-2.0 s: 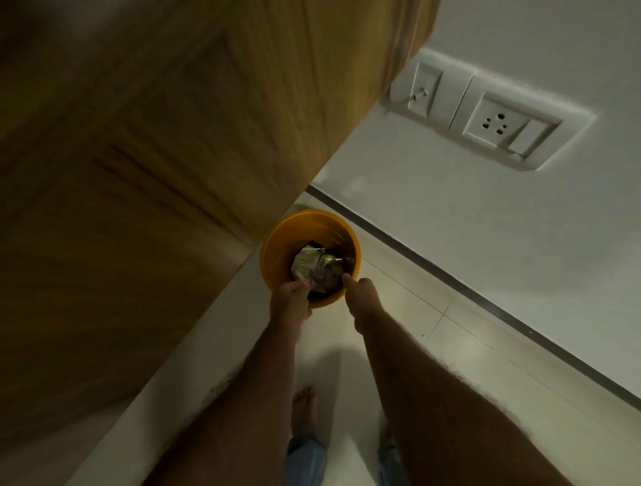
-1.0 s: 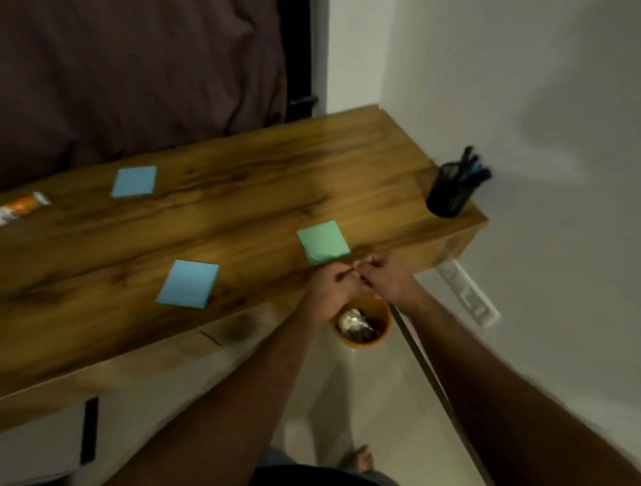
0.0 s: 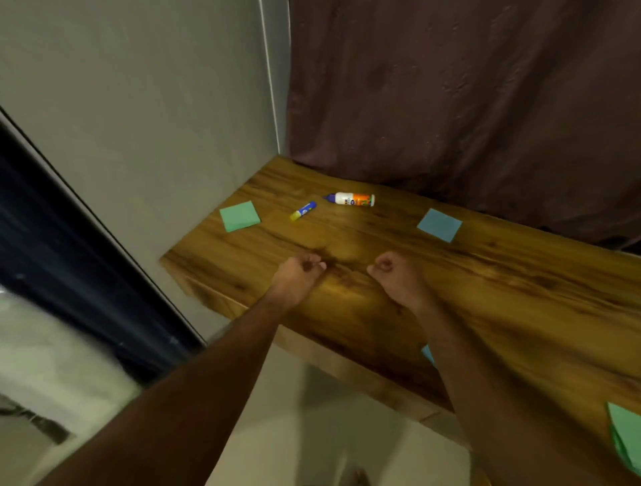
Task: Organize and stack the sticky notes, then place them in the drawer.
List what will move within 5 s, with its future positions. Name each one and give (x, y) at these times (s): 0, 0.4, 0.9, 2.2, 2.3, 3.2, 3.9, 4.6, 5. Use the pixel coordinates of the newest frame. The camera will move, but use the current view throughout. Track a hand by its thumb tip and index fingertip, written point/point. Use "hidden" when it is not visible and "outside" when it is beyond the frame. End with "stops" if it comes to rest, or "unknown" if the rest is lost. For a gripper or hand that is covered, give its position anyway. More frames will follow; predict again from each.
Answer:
green sticky note pad: (239, 216) (239, 216) (239, 216) (277, 197) (297, 200) (495, 370) (492, 357) (621, 417) outside
blue sticky note pad: (429, 354) (429, 354) (429, 354) (429, 354) (429, 354) (429, 354) (482, 327) hidden hidden
left hand: (324, 262)/(319, 260) (301, 252)/(298, 248) (231, 206)/(230, 208) (277, 192)/(282, 188) (296, 196)/(303, 190) (446, 321)/(440, 322) (476, 323)/(478, 320) (603, 384)/(600, 375) outside
right hand: (368, 265)/(375, 261) (339, 259)/(345, 255) (273, 216)/(281, 216) (282, 198)/(288, 205) (302, 200)/(303, 205) (511, 375)/(516, 378) (508, 365)/(512, 365) outside outside

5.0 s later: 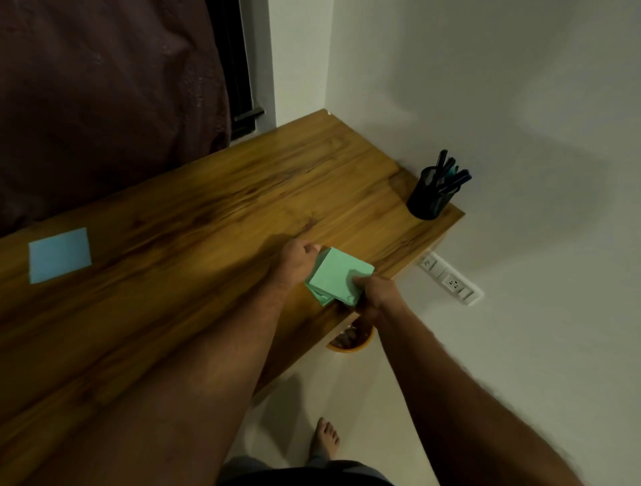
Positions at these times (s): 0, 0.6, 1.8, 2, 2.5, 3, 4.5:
green sticky note pad: (342, 276) (341, 276) (88, 267) (67, 265) (58, 252) (58, 260) (80, 353)
blue sticky note pad: (59, 255) (59, 255) (59, 255) (59, 255) (54, 245) (48, 235) hidden
left hand: (318, 246)/(313, 248) (340, 264)/(329, 267) (56, 274)/(61, 270) (39, 275)/(39, 267) (39, 260)/(42, 255) (31, 261)/(27, 252) (39, 367)/(35, 351)
right hand: (352, 284)/(350, 278) (355, 279)/(357, 273) (98, 257)/(107, 247) (75, 260)/(88, 249) (57, 246)/(87, 238) (70, 255)/(80, 243) (86, 334)/(89, 324)

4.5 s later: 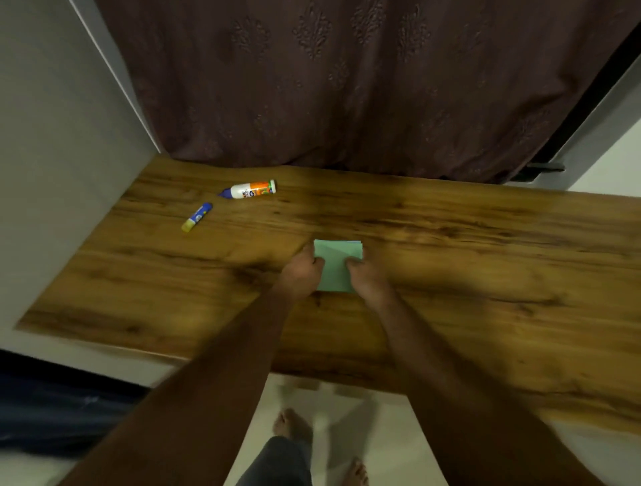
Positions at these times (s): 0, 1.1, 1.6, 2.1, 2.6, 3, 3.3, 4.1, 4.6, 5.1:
green sticky note pad: (338, 266) (345, 325) (335, 332) stops
wooden drawer: hidden (161, 381) (161, 381) (161, 381) (157, 373) (171, 400) (147, 430) (135, 461) (136, 484) outside
left hand: (319, 257)/(317, 245) (327, 323)/(321, 316) (273, 321)/(281, 342) (170, 373)/(201, 390) (170, 358)/(209, 369) (182, 371)/(196, 387) (173, 398)/(165, 430) (198, 462)/(195, 453) outside (295, 340)/(300, 329)
right hand: (348, 257)/(349, 251) (350, 319)/(363, 319) (314, 318)/(312, 331) (292, 393)/(270, 405) (311, 384)/(291, 376) (309, 415)/(285, 400) (232, 469)/(227, 476) (216, 475)/(234, 460) outside (364, 338)/(373, 336)

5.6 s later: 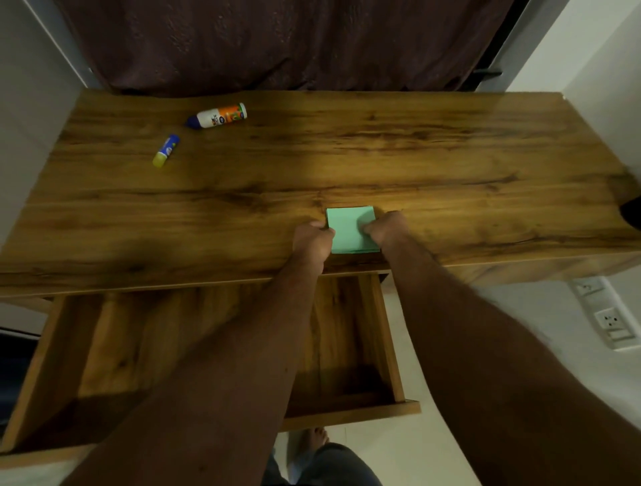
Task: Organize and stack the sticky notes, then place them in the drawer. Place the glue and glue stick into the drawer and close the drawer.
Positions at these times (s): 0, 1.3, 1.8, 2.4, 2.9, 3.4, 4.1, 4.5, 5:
green sticky note pad: (352, 229) (338, 362) (338, 358) (338, 368) (341, 364) stops
left hand: (332, 230)/(325, 223) (321, 359)/(316, 351) (327, 360)/(323, 353) (334, 362)/(325, 358) (300, 304)/(296, 312) (184, 236)/(184, 240) (139, 166)/(135, 161) (171, 153)/(152, 144) (158, 147)/(154, 137)
right hand: (361, 226)/(378, 224) (348, 356)/(354, 353) (343, 361)/(358, 350) (344, 359)/(350, 351) (300, 305)/(304, 299) (232, 253)/(231, 246) (186, 179)/(188, 170) (197, 149)/(199, 146) (214, 132)/(210, 116)

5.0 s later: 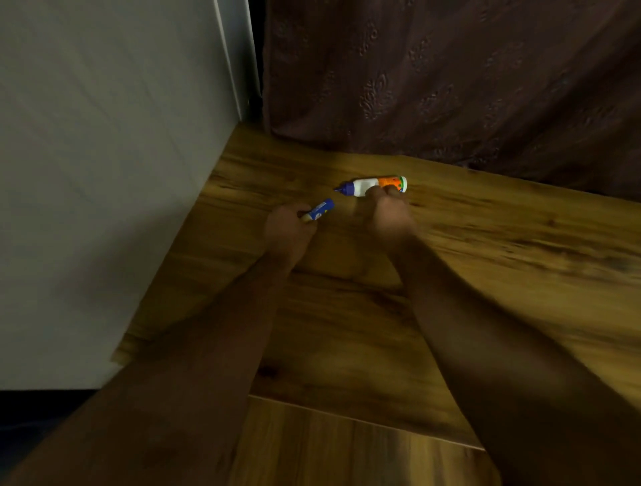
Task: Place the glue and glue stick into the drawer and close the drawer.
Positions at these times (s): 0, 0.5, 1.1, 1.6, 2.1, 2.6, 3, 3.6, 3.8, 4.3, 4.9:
white and orange glue bottle: (373, 186) (368, 189) (367, 229) (412, 319) outside outside outside outside outside (467, 471) (486, 466)
blue and yellow glue stick: (317, 211) (313, 230) (334, 258) (369, 336) outside outside outside outside outside (425, 465) (464, 483)
left hand: (314, 220)/(309, 205) (319, 222)/(311, 219) (334, 252)/(320, 235) (374, 328)/(365, 310) outside/(412, 459) outside/(392, 484) outside outside outside (435, 468)/(419, 447) (469, 462)/(452, 445)
right hand: (374, 212)/(372, 190) (374, 195)/(373, 178) (363, 244)/(370, 225) (397, 341)/(409, 332) outside outside outside outside outside outside (496, 480)/(489, 465)

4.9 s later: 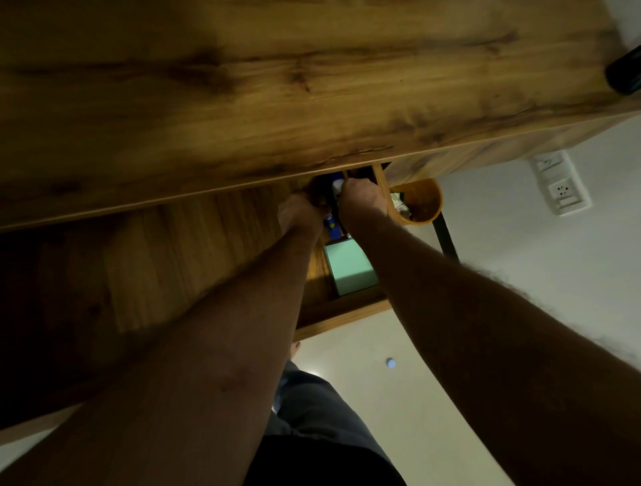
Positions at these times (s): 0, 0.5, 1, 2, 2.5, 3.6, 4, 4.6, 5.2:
left hand: (327, 202)/(315, 201) (332, 198)/(321, 199) (334, 209)/(321, 210) (257, 325)/(257, 325) (278, 464)/(265, 475) outside (370, 481)/(364, 473) (344, 402)/(337, 389) (321, 390)/(319, 385)
right hand: (344, 199)/(340, 194) (349, 200)/(349, 195) (357, 200)/(358, 196) (280, 331)/(277, 334) outside outside outside/(413, 484) (398, 393)/(399, 380) (389, 365)/(391, 359)

